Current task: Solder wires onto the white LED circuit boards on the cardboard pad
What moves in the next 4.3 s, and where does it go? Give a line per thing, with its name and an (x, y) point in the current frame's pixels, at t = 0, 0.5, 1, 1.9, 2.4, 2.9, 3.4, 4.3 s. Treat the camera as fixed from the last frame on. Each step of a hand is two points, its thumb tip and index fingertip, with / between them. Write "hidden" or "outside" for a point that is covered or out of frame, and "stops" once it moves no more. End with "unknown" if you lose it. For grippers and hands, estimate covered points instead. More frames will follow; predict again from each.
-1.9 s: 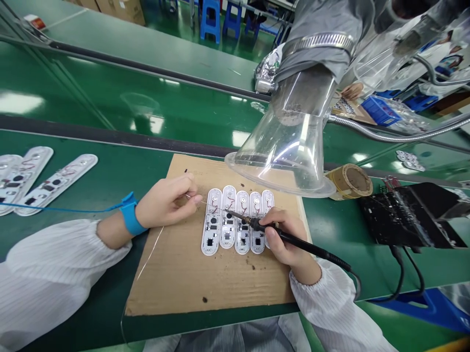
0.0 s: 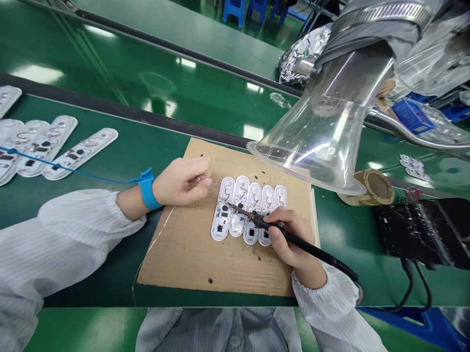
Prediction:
black soldering iron: (288, 236) (287, 235) (293, 235) (281, 236) (280, 240) (275, 247) (285, 241) (284, 240)
right hand: (268, 226)/(266, 224) (267, 226)/(266, 223) (273, 228)/(271, 222) (260, 228)/(259, 222) (259, 230)/(256, 228) (257, 238)/(251, 238) (266, 229)/(265, 227) (265, 228)/(263, 226)

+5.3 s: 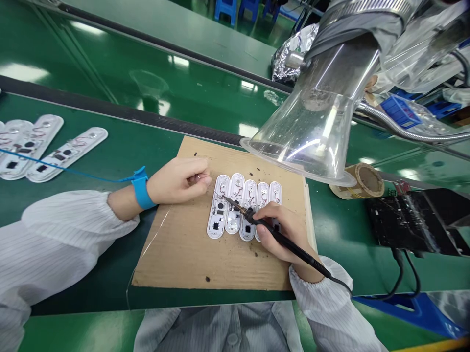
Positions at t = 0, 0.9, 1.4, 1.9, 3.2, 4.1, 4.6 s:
black soldering iron: (277, 235) (275, 235) (281, 235) (281, 235) (289, 228) (295, 228) (307, 224)
thin solder wire: (194, 180) (198, 181) (196, 182) (197, 182) (196, 184) hidden (220, 208)
left hand: (206, 176)/(192, 183) (207, 177)/(194, 182) (206, 177)/(193, 182) (206, 177)/(193, 182) (206, 180)/(192, 185) (210, 174)/(199, 179) (207, 165)/(196, 169)
right hand: (258, 224)/(255, 222) (257, 223)/(254, 221) (261, 223)/(259, 220) (261, 221)/(259, 218) (279, 219)/(273, 216) (286, 215)/(278, 216) (304, 211)/(292, 210)

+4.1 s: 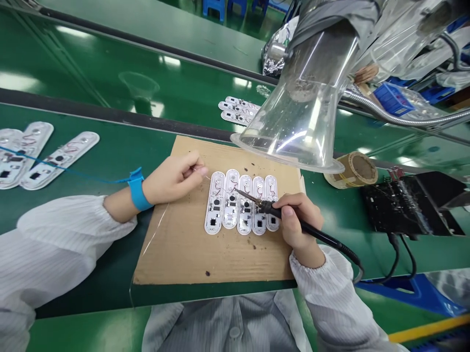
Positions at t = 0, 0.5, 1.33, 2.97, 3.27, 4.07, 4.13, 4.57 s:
black soldering iron: (290, 218) (302, 214) (404, 229) hidden hidden hidden hidden hidden
thin solder wire: hidden (203, 198) (193, 205) hidden hidden hidden hidden hidden
bunch of white LED circuit boards: (239, 110) (239, 110) (239, 110) (168, 86) (159, 84) (129, 75) (124, 78) (109, 64)
left hand: (204, 172)/(193, 177) (200, 163)/(190, 168) (194, 160)/(187, 159) (168, 90)/(165, 75) (156, 111)/(158, 69) (129, 94)/(122, 86) (127, 95)/(120, 88) (117, 85)/(102, 80)
right hand: (281, 206)/(274, 208) (298, 202)/(287, 201) (402, 227)/(399, 208) (311, 195)/(302, 188) (306, 185)/(295, 183) unknown

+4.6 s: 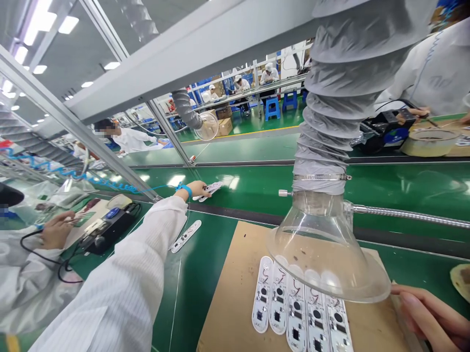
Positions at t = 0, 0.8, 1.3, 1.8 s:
bunch of white LED circuit boards: (209, 191) (199, 233) (193, 233) (188, 245)
left hand: (211, 194)/(206, 193) (206, 229)/(202, 238) (199, 232)/(192, 236) (191, 245)/(190, 243)

